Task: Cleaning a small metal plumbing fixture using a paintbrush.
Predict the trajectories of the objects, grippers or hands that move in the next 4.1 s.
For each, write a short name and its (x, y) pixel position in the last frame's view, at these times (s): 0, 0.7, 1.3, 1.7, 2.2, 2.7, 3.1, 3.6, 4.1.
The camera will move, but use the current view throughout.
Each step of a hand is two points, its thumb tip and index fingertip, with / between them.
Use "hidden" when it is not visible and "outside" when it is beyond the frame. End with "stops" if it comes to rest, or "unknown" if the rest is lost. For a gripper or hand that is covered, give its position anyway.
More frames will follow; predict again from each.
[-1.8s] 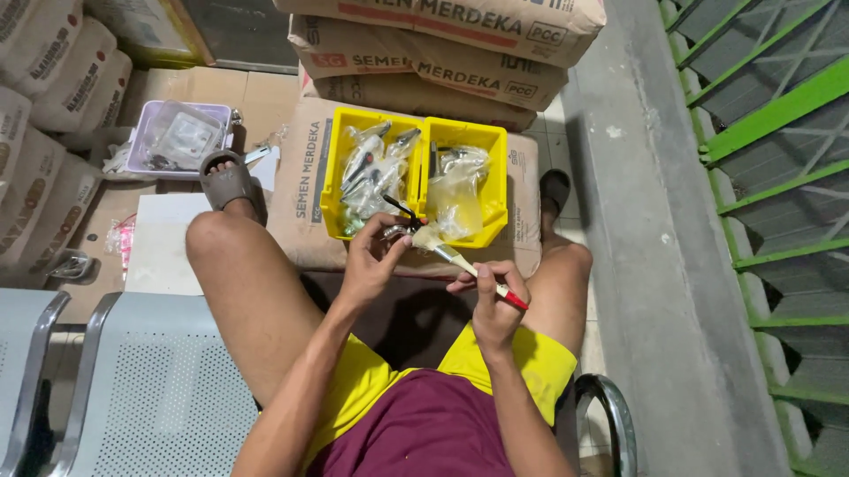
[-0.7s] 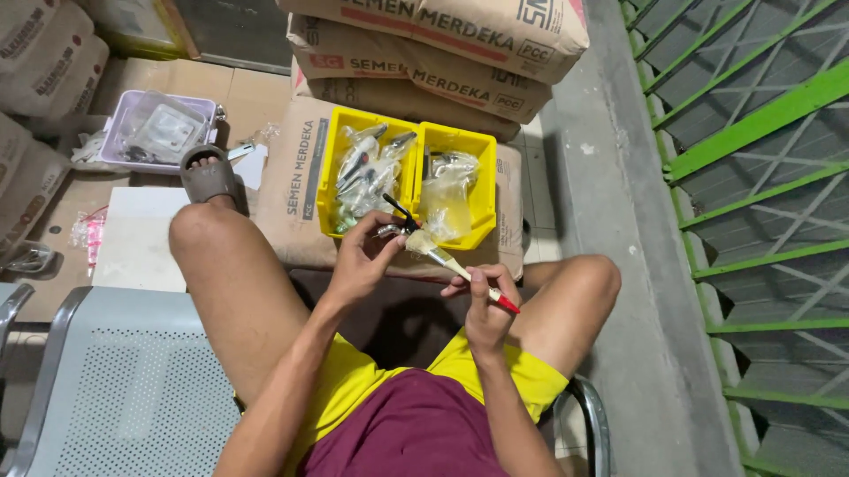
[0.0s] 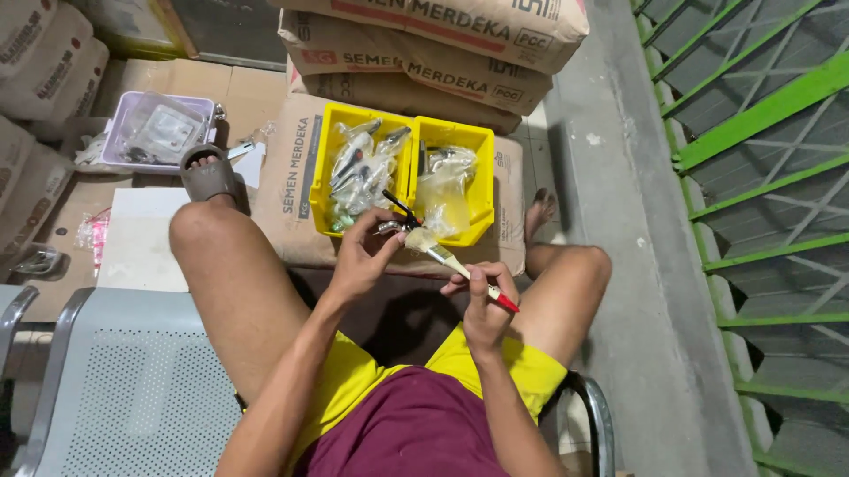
chrome faucet with black lever handle: (403, 223) (401, 216) (400, 222) (399, 220) (400, 223) (394, 232) (376, 235) (391, 230) (416, 219)
paintbrush with red-tipped cream handle: (460, 269) (458, 261) (459, 264) (454, 264) (455, 269) (453, 276) (441, 270) (454, 272) (473, 263)
left hand: (399, 233)/(396, 219) (398, 227)/(397, 212) (401, 230)/(398, 213) (401, 232)/(399, 213) (400, 233)/(398, 213) (392, 242)/(393, 225) (371, 245)/(371, 229) (390, 242)/(390, 224) (413, 229)/(413, 210)
right hand: (479, 267)/(466, 273) (477, 261)/(463, 267) (482, 267)/(469, 271) (476, 265)/(463, 270) (477, 266)/(462, 274) (473, 270)/(461, 278) (461, 266)/(450, 277) (479, 267)/(462, 277) (499, 257)/(483, 268)

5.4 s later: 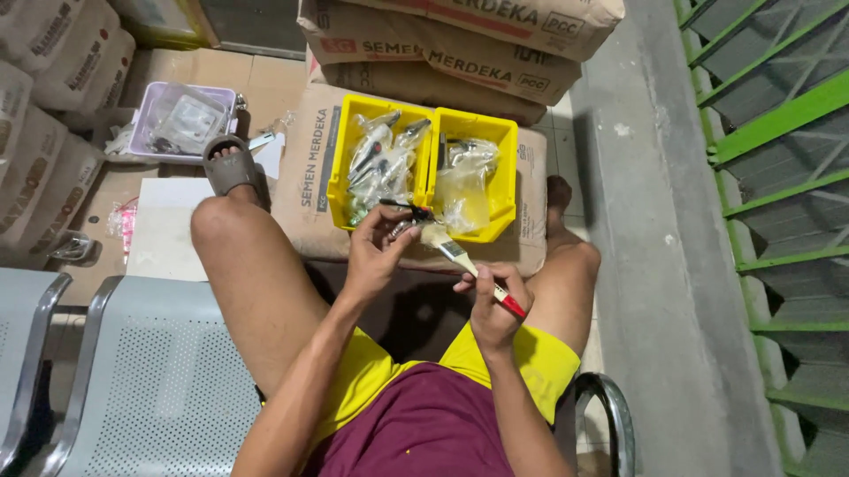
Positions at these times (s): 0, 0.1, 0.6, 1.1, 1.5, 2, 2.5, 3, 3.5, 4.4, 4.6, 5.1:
chrome faucet with black lever handle: (413, 216) (408, 220) (401, 215) (404, 222) (410, 222) (401, 215) (408, 230) (420, 240) (409, 219) (412, 224) stops
paintbrush with red-tipped cream handle: (471, 268) (479, 265) (487, 267) (471, 266) (477, 269) (468, 263) (475, 251) (492, 252) (469, 266) (472, 261) (479, 255) (484, 254)
left hand: (416, 229)/(403, 218) (414, 230)/(402, 221) (406, 219)/(387, 184) (420, 229)/(420, 208) (424, 239)/(427, 210) (407, 225)/(405, 195) (416, 239)/(417, 209) (423, 247)/(427, 223) (411, 229)/(411, 202) (417, 230)/(418, 207) stops
right hand: (486, 265)/(477, 273) (496, 263)/(483, 271) (509, 267)/(492, 273) (490, 267)/(476, 274) (496, 269)/(481, 272) (486, 266)/(477, 267) (497, 255)/(486, 249) (516, 259)/(512, 254) (484, 279)/(480, 281) (483, 272)/(477, 276) (489, 269)/(482, 271) (497, 269)/(491, 271)

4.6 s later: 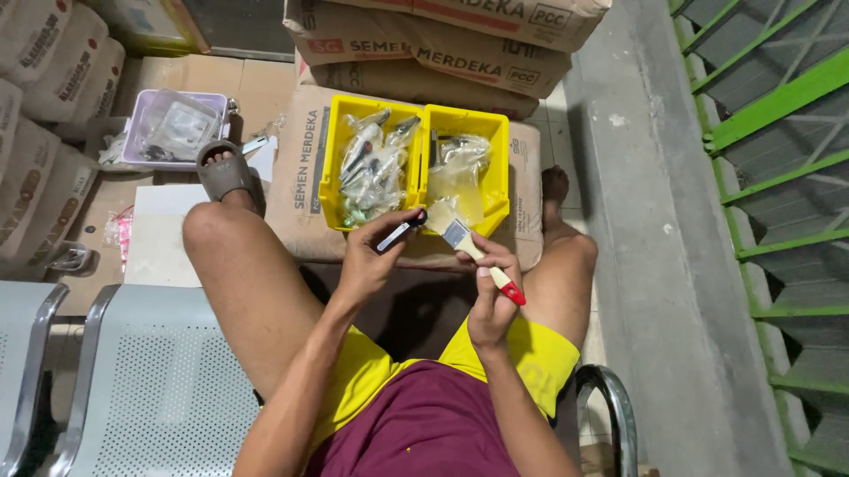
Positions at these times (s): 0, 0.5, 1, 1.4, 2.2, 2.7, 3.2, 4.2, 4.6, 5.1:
chrome faucet with black lever handle: (407, 225) (407, 223) (404, 221) (392, 224) (391, 216) (402, 235) (418, 263) (415, 239) (401, 221) (397, 220)
paintbrush with red-tipped cream handle: (474, 252) (479, 251) (465, 256) (453, 259) (453, 258) (458, 254) (468, 262) (476, 267) stops
left hand: (413, 235)/(416, 209) (411, 231)/(416, 207) (410, 231)/(404, 205) (406, 226)/(395, 207) (402, 226)/(392, 202) (408, 245)/(403, 217) (420, 273)/(421, 249) (425, 252)/(422, 225) (413, 233)/(405, 210) (405, 229)/(395, 210)
right hand: (484, 266)/(477, 268) (492, 265)/(486, 267) (472, 271)/(464, 274) (458, 274)/(450, 280) (475, 275)/(460, 261) (477, 258)/(468, 250) (490, 250)/(480, 244) (489, 278)/(464, 271) (486, 276)/(464, 269) (486, 282)/(467, 279)

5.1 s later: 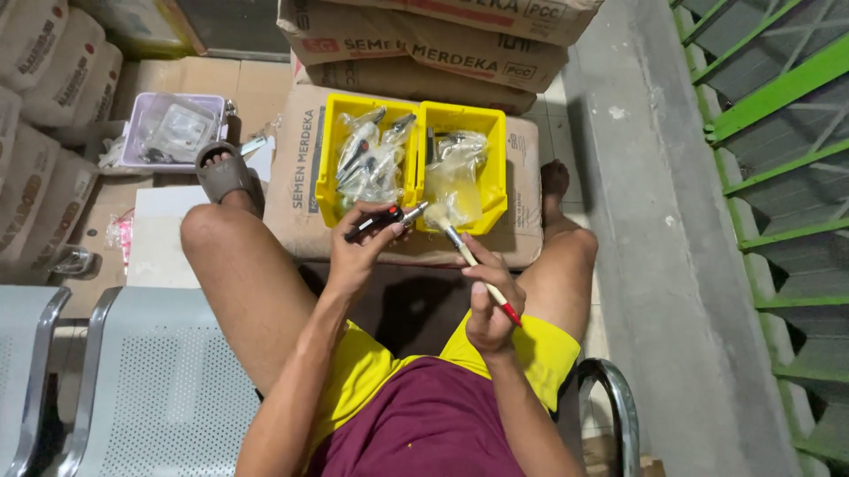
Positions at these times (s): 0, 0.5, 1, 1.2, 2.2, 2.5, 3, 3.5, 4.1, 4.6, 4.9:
chrome faucet with black lever handle: (391, 219) (390, 221) (394, 213) (402, 217) (406, 216) (406, 217) (406, 215) (404, 213) (407, 220) stops
paintbrush with red-tipped cream handle: (471, 261) (460, 259) (465, 254) (474, 256) (465, 258) (467, 258) (455, 262) (453, 260) (472, 251) (463, 259) (460, 262)
left hand: (400, 227)/(389, 208) (404, 227)/(392, 205) (405, 225)/(392, 195) (413, 228)/(401, 202) (413, 233)/(404, 204) (413, 233)/(404, 206) (405, 231)/(399, 206) (405, 227)/(399, 200) (404, 235)/(411, 213) stops
right hand: (479, 279)/(461, 276) (470, 270)/(451, 270) (473, 260)/(456, 261) (485, 265)/(465, 262) (474, 268)/(455, 263) (477, 267)/(458, 262) (465, 267)/(447, 268) (462, 264)/(445, 265) (491, 254)/(471, 255) (471, 261)/(455, 262) (466, 264)/(448, 267)

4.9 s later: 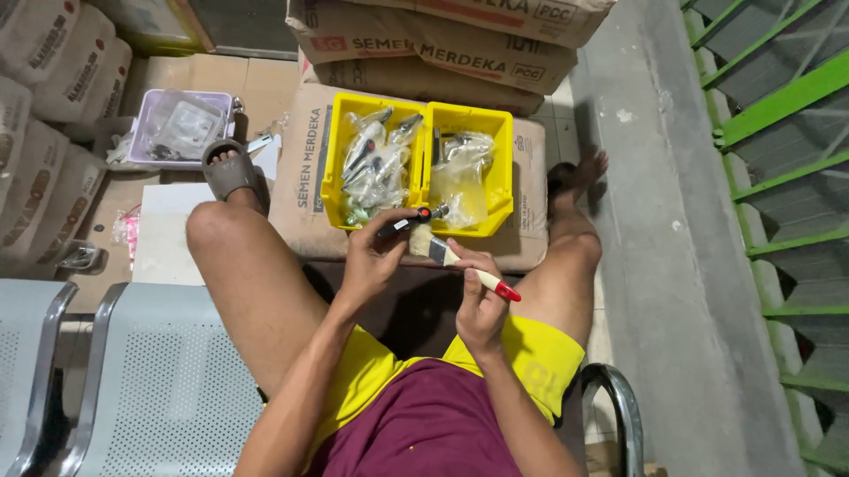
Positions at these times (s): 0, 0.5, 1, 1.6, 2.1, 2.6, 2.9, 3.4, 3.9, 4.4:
left hand: (409, 235)/(418, 212) (413, 231)/(404, 204) (415, 242)/(404, 202) (410, 239)/(401, 202) (407, 239)/(399, 204) (410, 240)/(402, 206) (409, 237)/(401, 204) (408, 238)/(401, 207) (419, 240)/(410, 208) (407, 239)/(398, 210)
right hand: (471, 267)/(452, 269) (484, 265)/(468, 264) (489, 266)/(472, 263) (485, 268)/(468, 265) (482, 272)/(465, 268) (487, 266)/(469, 262) (469, 271)/(453, 272) (473, 270)/(455, 270) (487, 271)/(469, 272) (489, 265)/(471, 269)

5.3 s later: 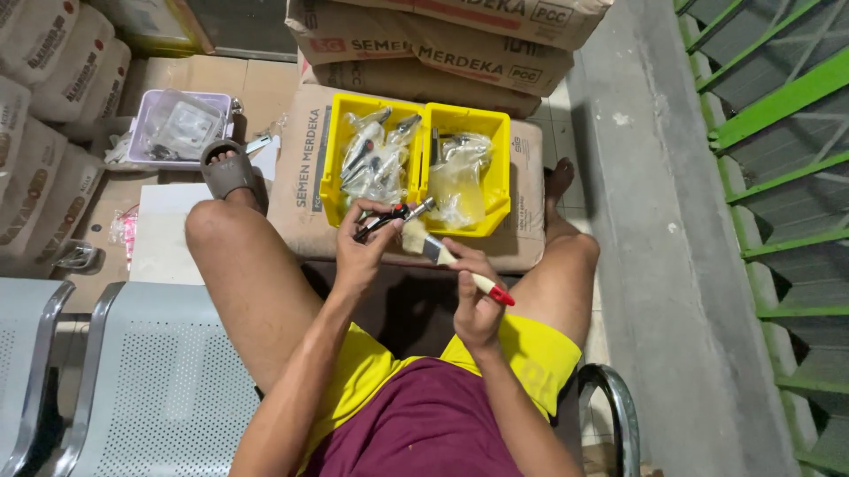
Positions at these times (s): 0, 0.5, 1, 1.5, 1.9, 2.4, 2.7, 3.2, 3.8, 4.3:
paintbrush with red-tipped cream handle: (458, 265) (482, 250) (463, 262) (464, 265) (460, 267) (461, 266) (462, 265) (474, 255) (465, 260) (455, 269)
left hand: (396, 220)/(383, 206) (404, 224)/(389, 215) (395, 217)/(381, 221) (399, 221)/(384, 226) (401, 224)/(387, 227) (395, 220)/(379, 226) (397, 221)/(381, 224) (407, 224)/(393, 227) (399, 224)/(383, 227) (397, 222)/(383, 226)
right hand: (466, 269)/(449, 271) (497, 258)/(480, 257) (475, 266)/(459, 267) (476, 271)/(457, 273) (473, 275)/(454, 276) (474, 270)/(456, 274) (476, 270)/(459, 273) (486, 263)/(469, 264) (480, 271)/(463, 271) (468, 278)/(451, 279)

